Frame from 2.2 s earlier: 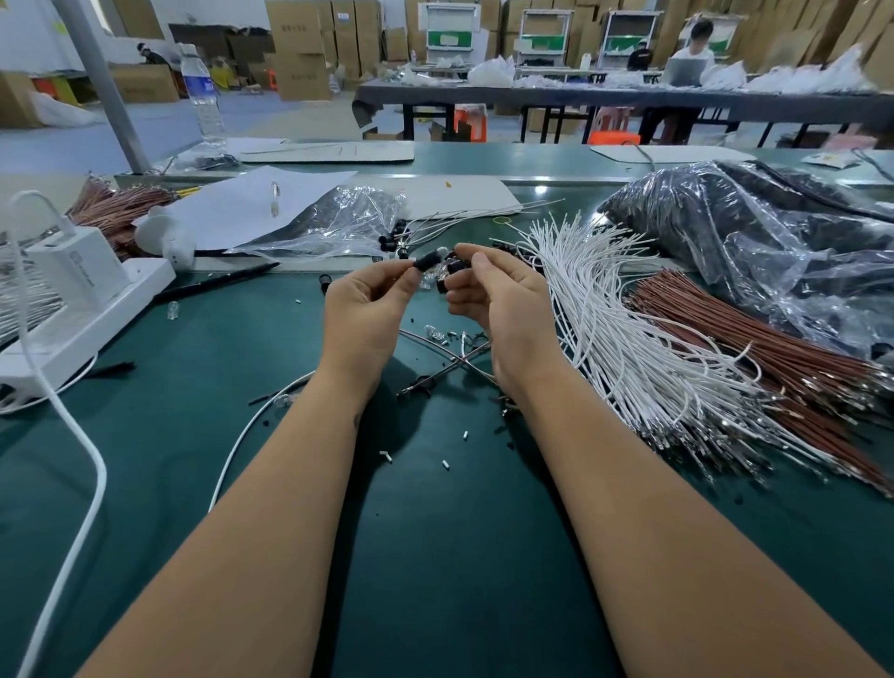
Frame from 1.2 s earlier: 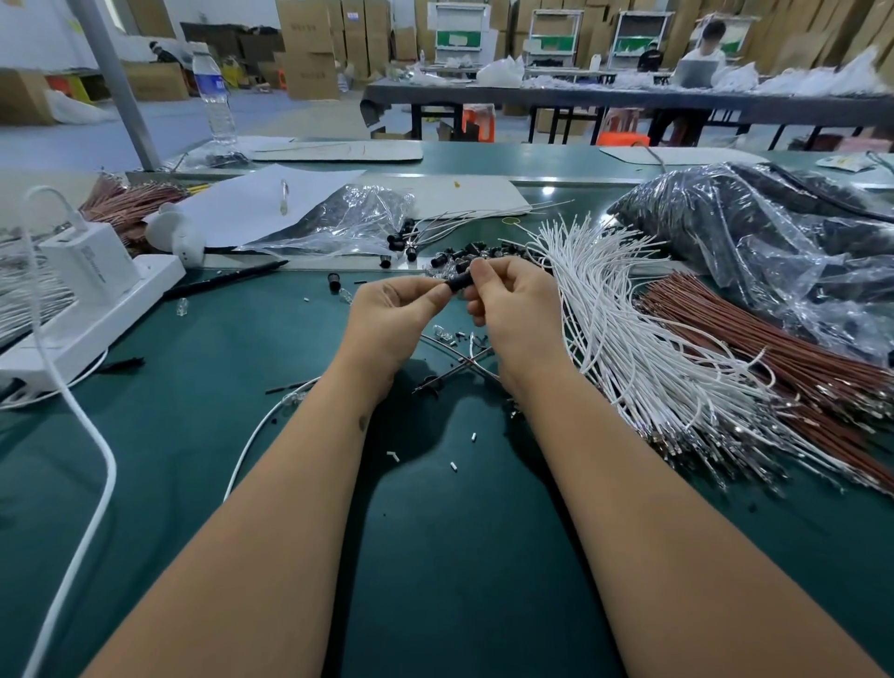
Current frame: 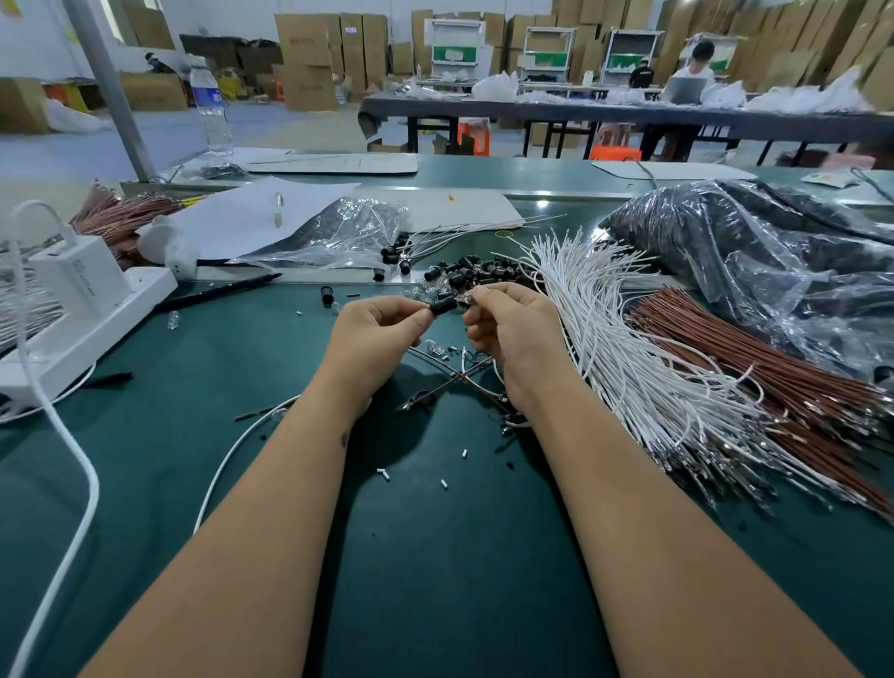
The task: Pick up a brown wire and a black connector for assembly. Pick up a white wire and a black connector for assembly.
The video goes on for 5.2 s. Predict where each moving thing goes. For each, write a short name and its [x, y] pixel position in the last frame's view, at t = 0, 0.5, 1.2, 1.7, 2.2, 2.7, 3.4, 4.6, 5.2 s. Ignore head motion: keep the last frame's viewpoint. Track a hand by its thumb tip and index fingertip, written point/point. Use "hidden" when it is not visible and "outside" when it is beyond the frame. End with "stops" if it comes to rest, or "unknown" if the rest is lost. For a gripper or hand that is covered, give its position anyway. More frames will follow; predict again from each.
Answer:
black connector with attached wires: [443, 305] [446, 310] [448, 314] [443, 305] [460, 293] [246, 285] [256, 284] stops
left hand: [429, 313]/[434, 315] [432, 315]/[438, 314] [438, 312]/[439, 317] [432, 305]/[436, 315] [428, 304]/[439, 309] [203, 293]/[210, 286] [338, 376]/[357, 358] [487, 319]/[502, 342] [432, 315]/[430, 338]
right hand: [472, 291]/[467, 300] [467, 289]/[467, 311] [458, 301]/[461, 313] [494, 276]/[451, 297] [477, 288]/[472, 286] [463, 311]/[450, 304] [440, 348]/[453, 362] [712, 330]/[705, 328] [733, 297]/[721, 296]

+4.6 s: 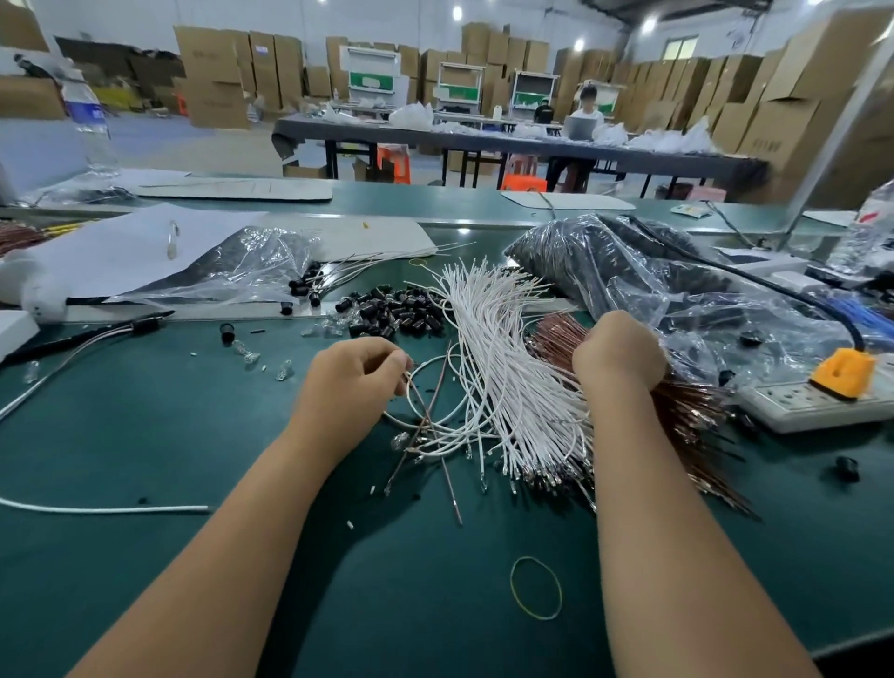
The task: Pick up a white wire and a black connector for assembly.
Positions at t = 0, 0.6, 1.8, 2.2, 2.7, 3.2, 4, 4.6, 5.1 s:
brown wire: hidden hidden hidden [385, 324] [370, 291] [378, 332] [378, 329] [376, 325] [320, 346]
black connector: hidden hidden hidden hidden [355, 332] [317, 323] [339, 328] [357, 330] [359, 338]
left hand: [399, 351]/[415, 372] [346, 349]/[345, 371] [339, 345]/[360, 339] [342, 352]/[364, 344] [349, 324]/[364, 323] [315, 336]/[311, 311] [334, 336]/[332, 320] [351, 343]/[343, 323] [343, 340]/[351, 328]
right hand: [602, 349]/[596, 347] [614, 320]/[606, 320] [404, 317]/[384, 318] [406, 328]/[391, 326] [358, 334]/[354, 332] [389, 329]/[373, 336] [386, 322]/[378, 322] [381, 322]/[373, 326] [371, 343]/[354, 329]

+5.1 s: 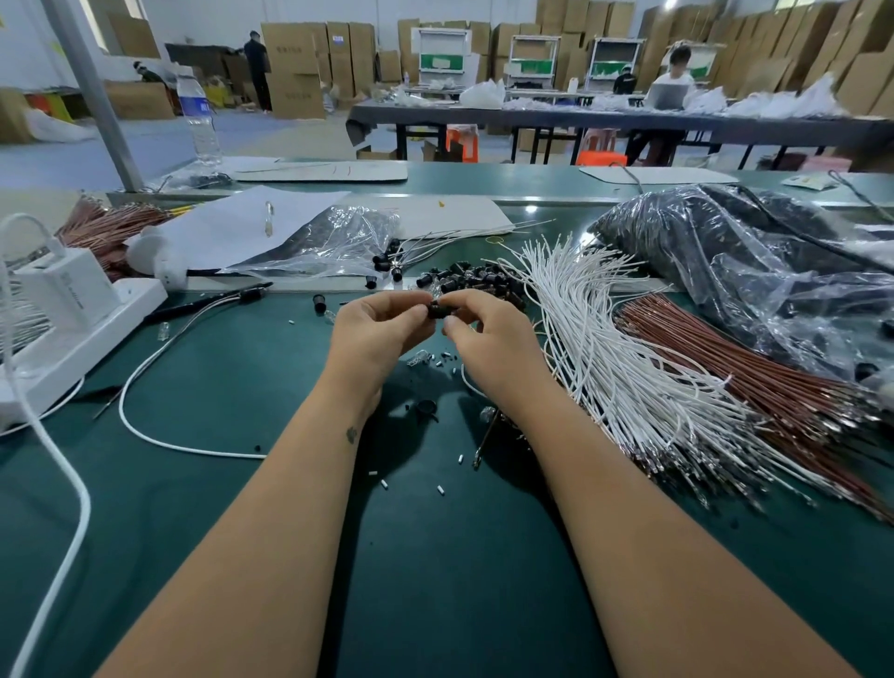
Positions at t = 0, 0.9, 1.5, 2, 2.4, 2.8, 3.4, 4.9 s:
brown wire: [402, 317] [301, 352] [306, 359] [309, 357] [310, 360] [310, 358] [316, 363] [305, 360]
black connector: [439, 310] [443, 315] [436, 309] [447, 309] [448, 312] [452, 318] [463, 316] [439, 300]
left hand: [423, 313]/[432, 300] [418, 309]/[432, 306] [419, 307]/[423, 312] [430, 310]/[432, 311] [436, 307]/[436, 314] [447, 312]/[448, 318] [448, 310]/[450, 321] [424, 299]/[420, 302]
right hand: [450, 316]/[434, 301] [454, 318]/[444, 309] [467, 302]/[463, 302] [464, 300]/[462, 309] [467, 299]/[463, 309] [459, 296]/[454, 301] [582, 312]/[586, 309] [452, 316]/[452, 305]

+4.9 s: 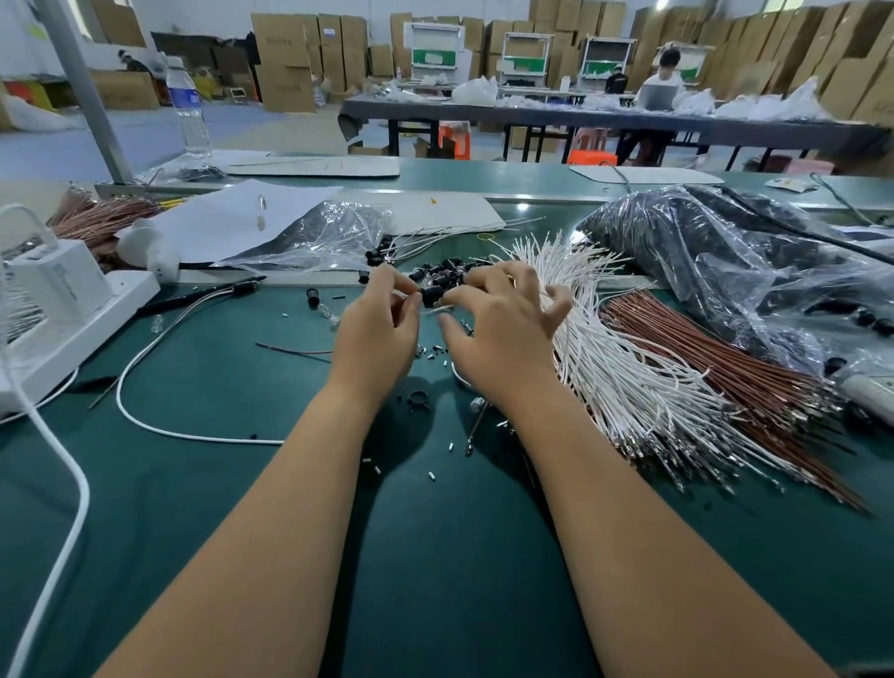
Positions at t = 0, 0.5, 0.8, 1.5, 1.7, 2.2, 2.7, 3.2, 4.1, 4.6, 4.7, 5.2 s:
brown wire: [299, 352] [293, 358] [297, 357] [281, 360] [283, 360] [290, 356] stops
black connector: [430, 295] [423, 295] [421, 289] [419, 297] [429, 303] [437, 303] [439, 306] [442, 308] [440, 309] [436, 300] [439, 302] [442, 306]
white wire: [441, 309] [439, 305] [448, 303] [470, 298] [461, 294] [481, 303] [456, 310] [481, 311] [461, 313] [455, 303] [458, 304] [441, 300]
left hand: [416, 294]/[412, 296] [406, 294]/[404, 298] [406, 288]/[406, 291] [401, 294]/[405, 296] [410, 302]/[417, 301] [419, 300]/[423, 302] [418, 303]/[426, 301] [425, 311]/[430, 305] [425, 311]/[428, 307] [419, 304]/[422, 299] [427, 314]/[425, 305] [432, 317]/[431, 308]
right hand: [443, 310]/[442, 300] [458, 299]/[452, 287] [425, 312]/[421, 312] [465, 295]/[455, 295] [468, 291]/[460, 293] [460, 299]/[453, 303] [459, 310]/[453, 324] [460, 308]/[454, 312] [475, 312]/[467, 296] [461, 307]/[448, 303] [466, 307]/[455, 291] [444, 314]/[434, 299]

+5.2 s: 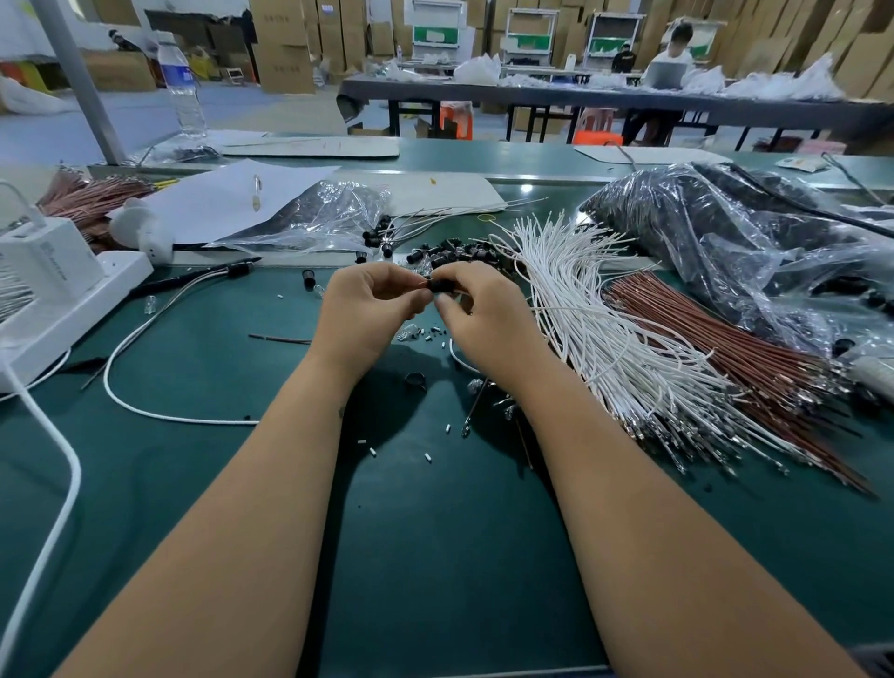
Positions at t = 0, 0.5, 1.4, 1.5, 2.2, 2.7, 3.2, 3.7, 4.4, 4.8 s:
brown wire: [285, 340] [428, 281] [421, 279] [422, 283] [276, 346] [284, 343] [286, 348] [283, 349] [287, 356] [287, 358]
black connector: [440, 285] [471, 278] [473, 277] [469, 282] [421, 276] [433, 266] [442, 275] [443, 278] stops
white wire: [439, 280] [422, 277] [237, 383] [242, 382] [231, 399] [242, 396] [225, 403] [219, 404] [214, 404] [212, 398]
left hand: [430, 297]/[428, 287] [387, 293]/[394, 247] [379, 279]/[388, 274] [370, 284]/[381, 277] [404, 280]/[411, 291] [418, 276]/[418, 272] [423, 284]/[425, 291] [427, 288]/[427, 293] [430, 288]/[435, 292] [436, 288]/[428, 303]
right hand: [441, 294]/[432, 279] [475, 278]/[474, 275] [476, 279]/[475, 279] [473, 285]/[473, 284] [454, 285]/[458, 292] [483, 259]/[477, 264] [458, 276]/[458, 275] stops

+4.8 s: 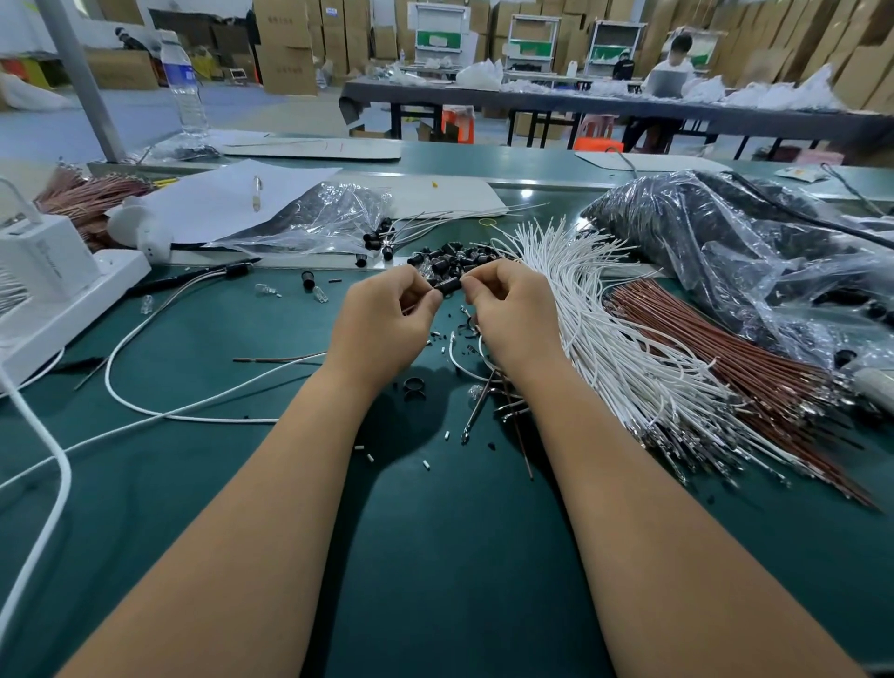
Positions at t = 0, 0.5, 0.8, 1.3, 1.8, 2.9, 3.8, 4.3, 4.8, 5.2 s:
brown wire: [285, 361] [283, 359] [277, 360] [273, 367] [316, 307] [311, 318] [308, 321] stops
black connector: [448, 285] [445, 282] [444, 284] [415, 266] [425, 271] [443, 294] [450, 300] stops
white wire: [207, 401] [198, 391] [190, 392] [182, 394] [200, 344] [215, 330] [211, 334] stops
small clear bulb: [476, 393] [476, 393] [476, 393] [459, 343] [443, 298] [466, 287] [466, 296] hidden hidden hidden
left hand: [437, 293]/[428, 308] [433, 290]/[431, 301] [428, 298]/[443, 291] [409, 278]/[411, 282] [422, 278]/[435, 274] [424, 299]/[441, 311] [437, 305]/[438, 308] stops
right hand: [463, 276]/[460, 283] [444, 283]/[446, 283] [446, 282]/[451, 279] [456, 404]/[470, 384] [444, 306]/[448, 323] [467, 279]/[469, 286] [462, 290]/[467, 296] [459, 291]/[464, 295] [461, 290]/[460, 299] [460, 293]/[460, 303]

